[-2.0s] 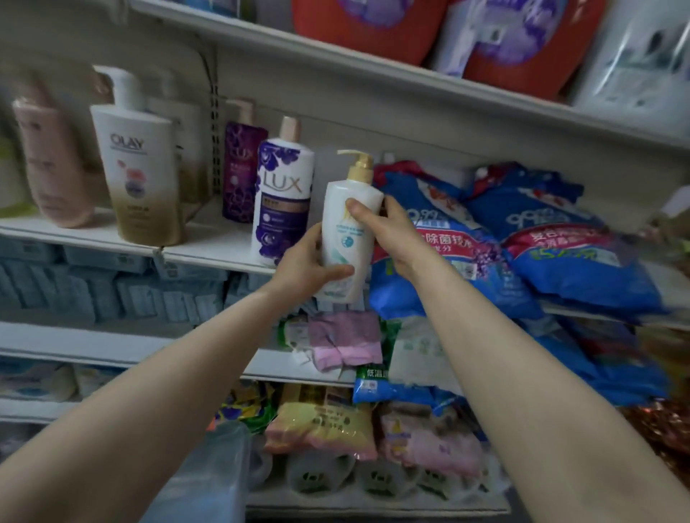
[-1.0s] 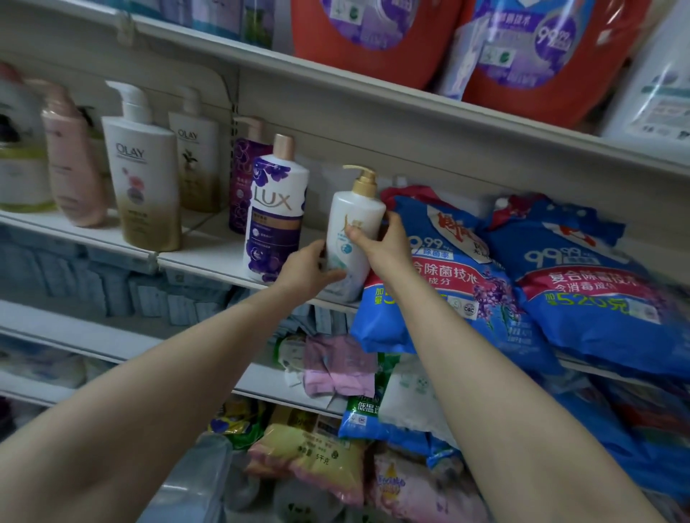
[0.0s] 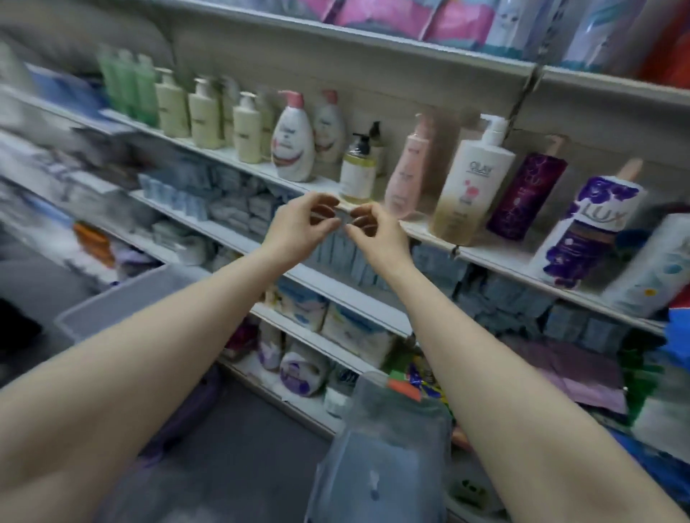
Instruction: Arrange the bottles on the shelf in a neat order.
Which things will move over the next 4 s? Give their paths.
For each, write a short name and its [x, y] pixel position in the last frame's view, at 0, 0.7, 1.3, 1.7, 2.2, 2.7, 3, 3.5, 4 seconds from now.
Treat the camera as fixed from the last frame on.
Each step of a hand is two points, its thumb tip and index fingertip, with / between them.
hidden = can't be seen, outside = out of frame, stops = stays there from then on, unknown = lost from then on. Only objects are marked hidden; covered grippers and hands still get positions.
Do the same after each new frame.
left hand: [340, 220]/[337, 204] [163, 166]/[162, 155] [91, 107]/[92, 98] [62, 102]/[66, 95] [64, 95]/[68, 87] [96, 95]/[96, 81] [109, 100]/[117, 87] [111, 100]/[114, 90] [108, 96]/[111, 87]
right hand: [345, 226]/[350, 217] [180, 168]/[184, 159] [117, 115]/[118, 107] [86, 101]/[91, 95] [83, 94]/[91, 89] [100, 96]/[116, 89] [105, 102]/[121, 90] [110, 110]/[125, 93] [109, 102]/[124, 91]

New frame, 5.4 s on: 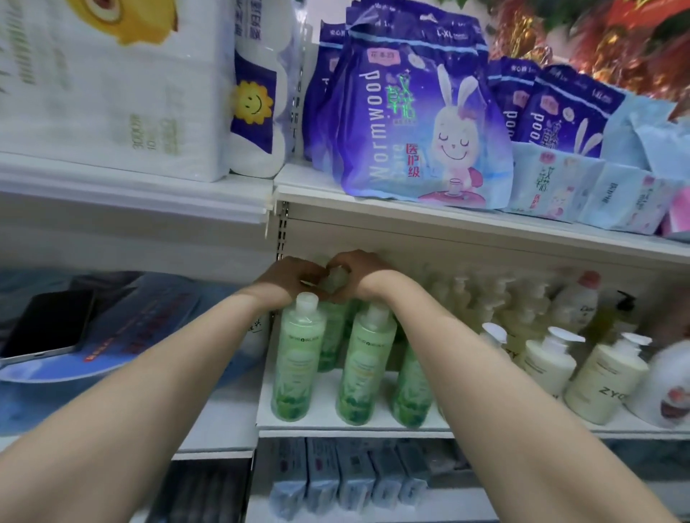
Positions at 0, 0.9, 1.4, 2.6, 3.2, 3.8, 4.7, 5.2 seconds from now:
green bottle with clear cap: [299, 360] [299, 360] [299, 360] [299, 360] [299, 360] [298, 365] [296, 349] [314, 368]
green bottle with clear cap: [333, 324] [297, 301] [303, 297] [293, 292] [300, 289] hidden hidden hidden
left hand: [326, 298]/[329, 280] [291, 267]/[294, 264] [299, 277]/[306, 268] [286, 283]/[292, 280] [297, 299]/[299, 276] [288, 354]/[282, 333] [281, 395]/[276, 354] [351, 415]/[331, 368]
right hand: [330, 296]/[332, 275] [311, 268]/[308, 259] [327, 275]/[311, 246] [300, 287]/[299, 262] [309, 282]/[298, 255] [310, 327]/[324, 278] [296, 388]/[308, 357] [370, 400]/[387, 365]

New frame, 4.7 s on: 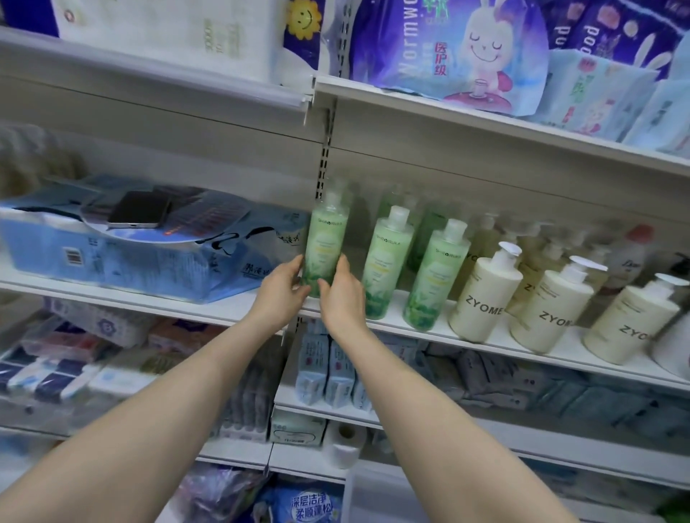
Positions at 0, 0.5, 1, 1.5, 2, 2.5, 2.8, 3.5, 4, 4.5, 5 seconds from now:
green bottle with clear cap: [325, 245] [339, 249] stops
green bottle with clear cap: hidden hidden hidden [411, 223] [411, 223] [411, 223] [410, 222] [409, 224] [409, 227] [397, 209] [399, 204]
left hand: [309, 285]/[308, 253] [366, 306]/[353, 268] [370, 306]/[368, 273] [372, 246]/[369, 216] [390, 183]/[387, 171] [396, 182]/[388, 177] [397, 189]/[390, 195] [385, 196]/[381, 182] [390, 197]/[388, 195] [381, 201]/[382, 213] [383, 197]/[389, 205]
right hand: [322, 280]/[334, 258] [383, 295]/[403, 269] [376, 291]/[391, 274] [406, 256]/[420, 219] [429, 191]/[428, 167] [407, 183]/[406, 178] [401, 184]/[398, 176] [396, 193]/[393, 179] [397, 190]/[400, 203] [399, 209]/[399, 197] [415, 197]/[397, 185]

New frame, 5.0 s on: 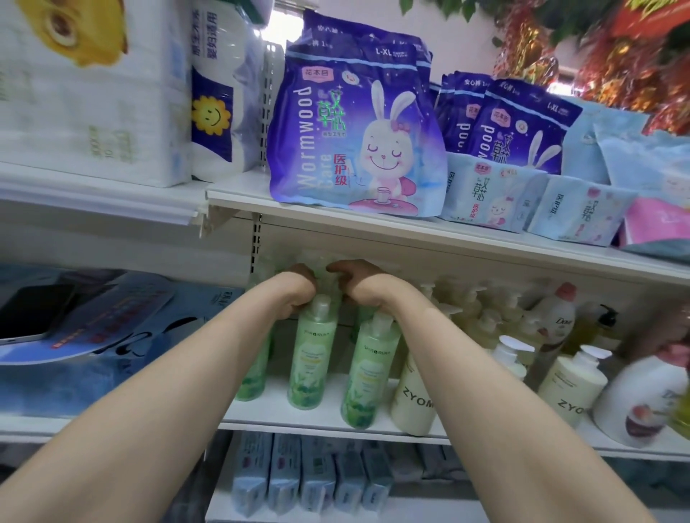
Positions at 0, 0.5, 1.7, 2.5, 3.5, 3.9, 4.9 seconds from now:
green bottle with clear cap: [313, 355] [310, 358] [326, 349] stops
green bottle with clear cap: [370, 371] [370, 371] [370, 371] [373, 366] [384, 366] stops
left hand: [311, 283]/[317, 290] [301, 324]/[292, 305] [324, 386]/[325, 367] [371, 410]/[352, 371] [359, 369]/[353, 333] [380, 280]/[373, 264] [369, 285]/[367, 283]
right hand: [344, 281]/[326, 267] [329, 323]/[320, 283] [359, 401]/[350, 370] [407, 449]/[392, 403] [421, 360]/[417, 346] [423, 288]/[418, 268] [381, 280]/[379, 274]

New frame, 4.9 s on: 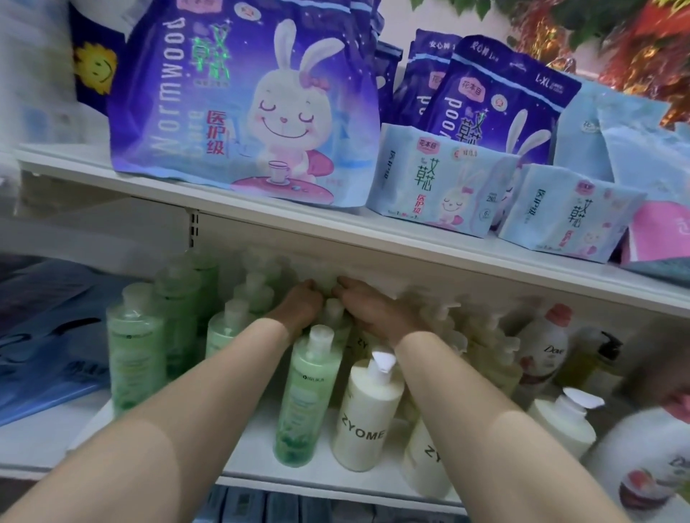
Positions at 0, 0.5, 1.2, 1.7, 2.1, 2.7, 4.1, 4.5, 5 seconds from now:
green bottle with clear cap: [306, 399] [306, 399] [306, 399] [307, 398] [306, 402] [309, 375] [310, 374] [306, 382] [312, 364]
green bottle with clear cap: [335, 334] [333, 340] [324, 315] hidden hidden hidden hidden hidden hidden
left hand: [315, 293]/[316, 290] [312, 310]/[323, 324] [312, 304]/[320, 308] [302, 310]/[314, 322] [314, 387]/[323, 365] [300, 364]/[303, 330] [318, 284]/[314, 265] [298, 366]/[286, 331] [284, 421]/[274, 381]
right hand: [327, 288]/[334, 280] [325, 296]/[329, 317] [332, 308]/[327, 290] [319, 318]/[311, 305] [305, 386]/[311, 316] [301, 339]/[315, 293] [349, 293]/[340, 257] [318, 376]/[338, 330] [311, 415]/[333, 382]

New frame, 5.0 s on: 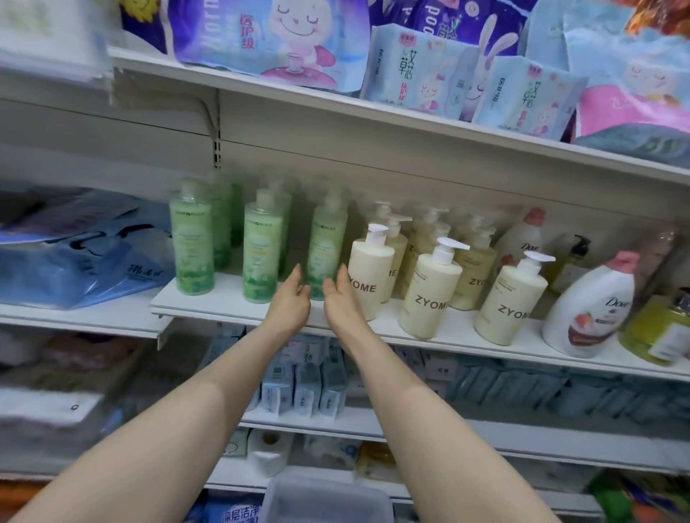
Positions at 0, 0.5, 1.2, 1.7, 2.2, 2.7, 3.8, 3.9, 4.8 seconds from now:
cream ZYOME pump bottle: [369, 276] [369, 276] [369, 276] [369, 276] [369, 276] [385, 281] [389, 282] [393, 283] [387, 289]
left hand: [307, 287]/[296, 263] [306, 286]/[301, 263] [302, 301]/[303, 269] [344, 307]/[351, 271] [359, 314]/[351, 274] [373, 322]/[365, 288] [384, 298]/[372, 270] [386, 272]/[369, 249] [384, 205]/[374, 216]
right hand: [327, 280]/[343, 263] [322, 283]/[340, 265] [320, 304]/[326, 272] [377, 302]/[381, 279] [378, 300]/[385, 277] [394, 299]/[391, 282] [401, 293]/[401, 270] [413, 272]/[415, 247] [399, 207]/[396, 201]

